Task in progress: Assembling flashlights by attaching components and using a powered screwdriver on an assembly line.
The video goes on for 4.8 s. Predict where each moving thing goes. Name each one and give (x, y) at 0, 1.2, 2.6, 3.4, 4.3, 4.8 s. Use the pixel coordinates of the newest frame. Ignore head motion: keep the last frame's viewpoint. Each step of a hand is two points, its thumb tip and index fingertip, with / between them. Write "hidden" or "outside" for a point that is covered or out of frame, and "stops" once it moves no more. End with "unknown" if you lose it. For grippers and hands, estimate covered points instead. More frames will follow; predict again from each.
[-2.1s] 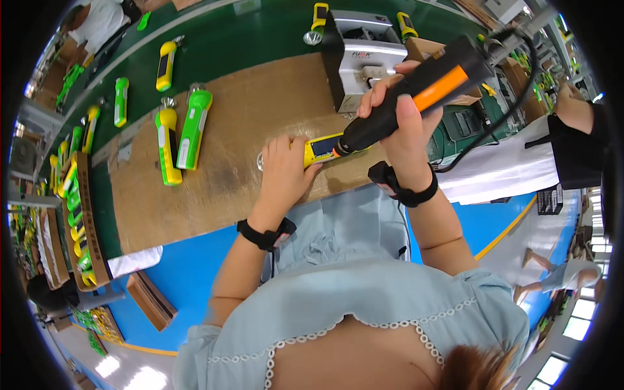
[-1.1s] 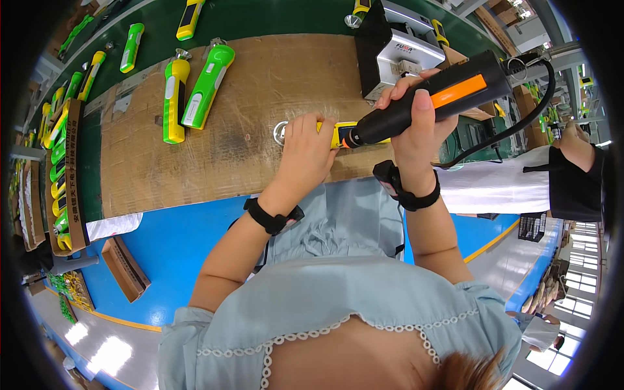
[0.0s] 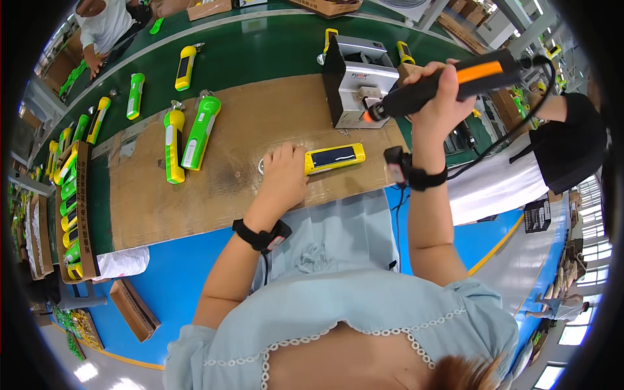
black and orange electric screwdriver: (444, 86) (365, 92) (436, 90) (422, 89) (416, 108) (405, 107)
yellow and green solar flashlight: (322, 160) (315, 163) (306, 42) stops
yellow and green solar flashlight: (201, 132) (201, 132) (199, 135) (317, 161) (311, 149) (309, 150)
left hand: (304, 177)/(306, 152) (306, 180)/(305, 152) (239, 103)/(227, 91) (304, 166)/(294, 155) (322, 160)/(318, 139) (320, 163)/(318, 140)
right hand: (431, 67)/(439, 65) (340, 93)/(346, 78) (419, 81)/(430, 73) (412, 79)/(414, 71) (391, 104)/(407, 91) (382, 107)/(394, 93)

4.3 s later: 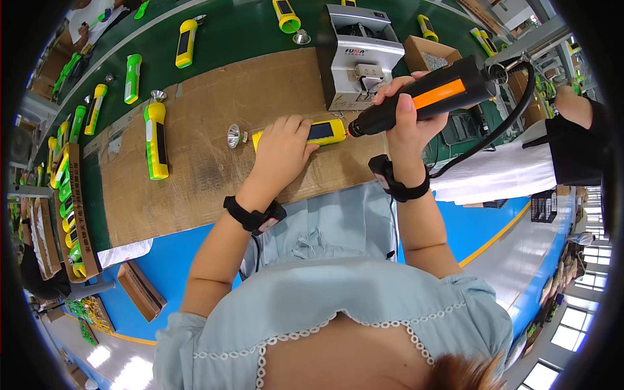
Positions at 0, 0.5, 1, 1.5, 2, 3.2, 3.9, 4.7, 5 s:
black and orange electric screwdriver: (424, 97) (410, 96) (401, 92) (435, 43) (427, 90) (456, 53) (384, 124) (349, 137) (353, 130)
yellow and green solar flashlight: (300, 136) (296, 137) (294, 136) (302, 164) (294, 164) (292, 171) (272, 176) (263, 179) (270, 175)
left hand: (314, 147)/(309, 123) (313, 150)/(309, 124) (334, 145)/(323, 123) (339, 173)/(333, 147) (341, 172)/(335, 146) (337, 167)/(335, 147) (301, 180)/(293, 155) stops
right hand: (393, 92)/(414, 75) (381, 94)/(398, 75) (374, 93)/(390, 76) (411, 25)/(435, 27) (409, 82)/(414, 64) (437, 33)/(459, 34) (373, 138)/(377, 80) (294, 169)/(317, 119) (312, 156)/(338, 107)

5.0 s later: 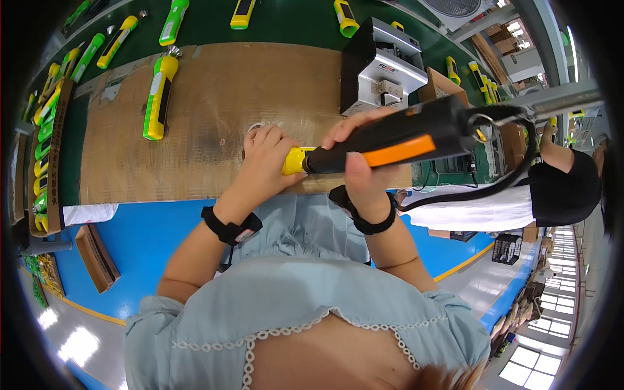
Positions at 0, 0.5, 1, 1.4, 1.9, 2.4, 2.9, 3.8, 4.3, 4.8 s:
black and orange electric screwdriver: (390, 138) (472, 86) (439, 89) (399, 99) (398, 110) (386, 119) (416, 118) (399, 108) (382, 93) (354, 90)
yellow and green solar flashlight: (300, 160) (316, 163) (317, 164) (314, 164) (314, 166) (312, 173) (312, 163) (312, 162) (313, 157) (305, 159)
left hand: (300, 175)/(298, 148) (292, 181)/(293, 148) (286, 180)/(293, 149) (288, 179)/(295, 149) (292, 181)/(297, 150) (295, 190)/(302, 168) (298, 177)/(296, 151) (300, 175)/(301, 149) (301, 172)/(301, 143) (291, 175)/(296, 143)
right hand: (346, 152)/(380, 114) (462, 65)/(476, 71) (430, 71)/(432, 65) (367, 101)/(379, 75) (386, 113)/(383, 81) (391, 133)/(372, 90) (418, 120)/(415, 85) (374, 103)/(389, 82) (342, 98)/(360, 80) (321, 102)/(337, 80)

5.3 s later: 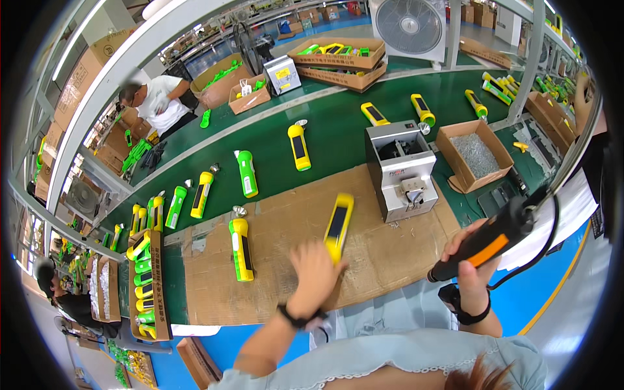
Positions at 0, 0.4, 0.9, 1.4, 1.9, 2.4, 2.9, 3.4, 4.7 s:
black and orange electric screwdriver: (483, 244) (481, 251) (465, 244) (461, 243) (486, 179) (445, 147) (441, 156) (452, 207) (419, 210)
yellow and green solar flashlight: (335, 234) (360, 137) stops
yellow and green solar flashlight: (298, 147) (292, 142) (265, 181) (281, 233) (302, 245) (324, 249) (334, 276) (354, 255) (355, 256)
yellow and green solar flashlight: (247, 174) (247, 174) (252, 154) (247, 225) (266, 240) stops
yellow and green solar flashlight: (241, 250) (241, 250) (241, 250) (241, 250) (235, 253) (228, 254) stops
left hand: (345, 261)/(322, 246) (301, 160)/(279, 159) (242, 170)/(256, 172) (237, 242)/(257, 240) (272, 265)/(258, 256) (332, 281)/(337, 257) (328, 291)/(336, 273) (368, 267)/(356, 256) (370, 264)/(357, 256)
right hand: (459, 264)/(470, 224) (453, 262)/(472, 235) (435, 257)/(454, 230) (428, 262)/(445, 232) (463, 176)/(476, 162) (425, 136)/(436, 131) (424, 142)/(434, 135) (423, 225)/(432, 183) (392, 227)/(409, 200)

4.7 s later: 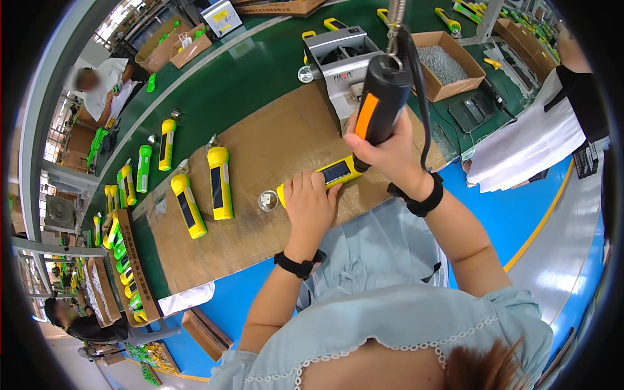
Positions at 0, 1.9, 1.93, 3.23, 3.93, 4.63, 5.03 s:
black and orange electric screwdriver: (377, 109) (383, 104) (381, 105) (399, 50) (350, 143) (323, 139) (363, 129)
yellow and green solar flashlight: (320, 179) (327, 187) (327, 186) (315, 191) (320, 192) (313, 196) (322, 191)
left hand: (337, 186)/(320, 179) (370, 185)/(356, 164) (371, 184)/(357, 163) (327, 193)/(313, 166) (330, 200)/(316, 179) (327, 202)/(312, 184) (325, 201)/(312, 178)
right hand: (348, 132)/(364, 99) (355, 122)/(359, 99) (356, 123)/(360, 99) (380, 43)/(388, 38) (322, 163)/(323, 118) (295, 168)/(297, 135) (352, 132)/(352, 86)

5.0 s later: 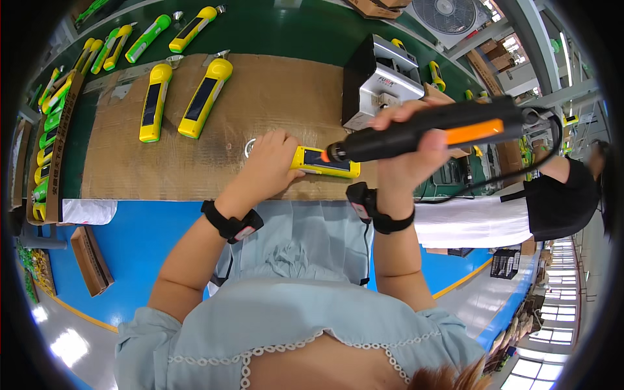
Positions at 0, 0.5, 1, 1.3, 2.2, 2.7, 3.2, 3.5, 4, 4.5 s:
black and orange electric screwdriver: (425, 132) (455, 97) (428, 118) (397, 112) (366, 94) (463, 151) (459, 139) (471, 108) (455, 124) (452, 170)
yellow and green solar flashlight: (312, 161) (313, 163) (314, 163) (310, 163) (308, 159) (300, 135) (347, 45) stops
yellow and green solar flashlight: (205, 97) (205, 97) (205, 97) (205, 97) (205, 97) (205, 97) (213, 89) (251, 129) (313, 160) (309, 163)
left hand: (298, 172)/(301, 145) (279, 172)/(299, 147) (278, 170)/(298, 145) (279, 172)/(295, 145) (280, 169)/(296, 139) (287, 164)/(278, 134) (227, 106)/(216, 89) (262, 157)/(254, 125) (319, 180)/(322, 155) (325, 182)/(327, 153)
right hand: (428, 127)/(431, 98) (455, 76)/(463, 79) (444, 111)/(434, 91) (404, 115)/(397, 81) (339, 103)/(344, 77) (474, 151)/(463, 121) (450, 126)/(456, 122) (464, 91)/(469, 92) (439, 114)/(441, 104) (435, 175)/(443, 148)

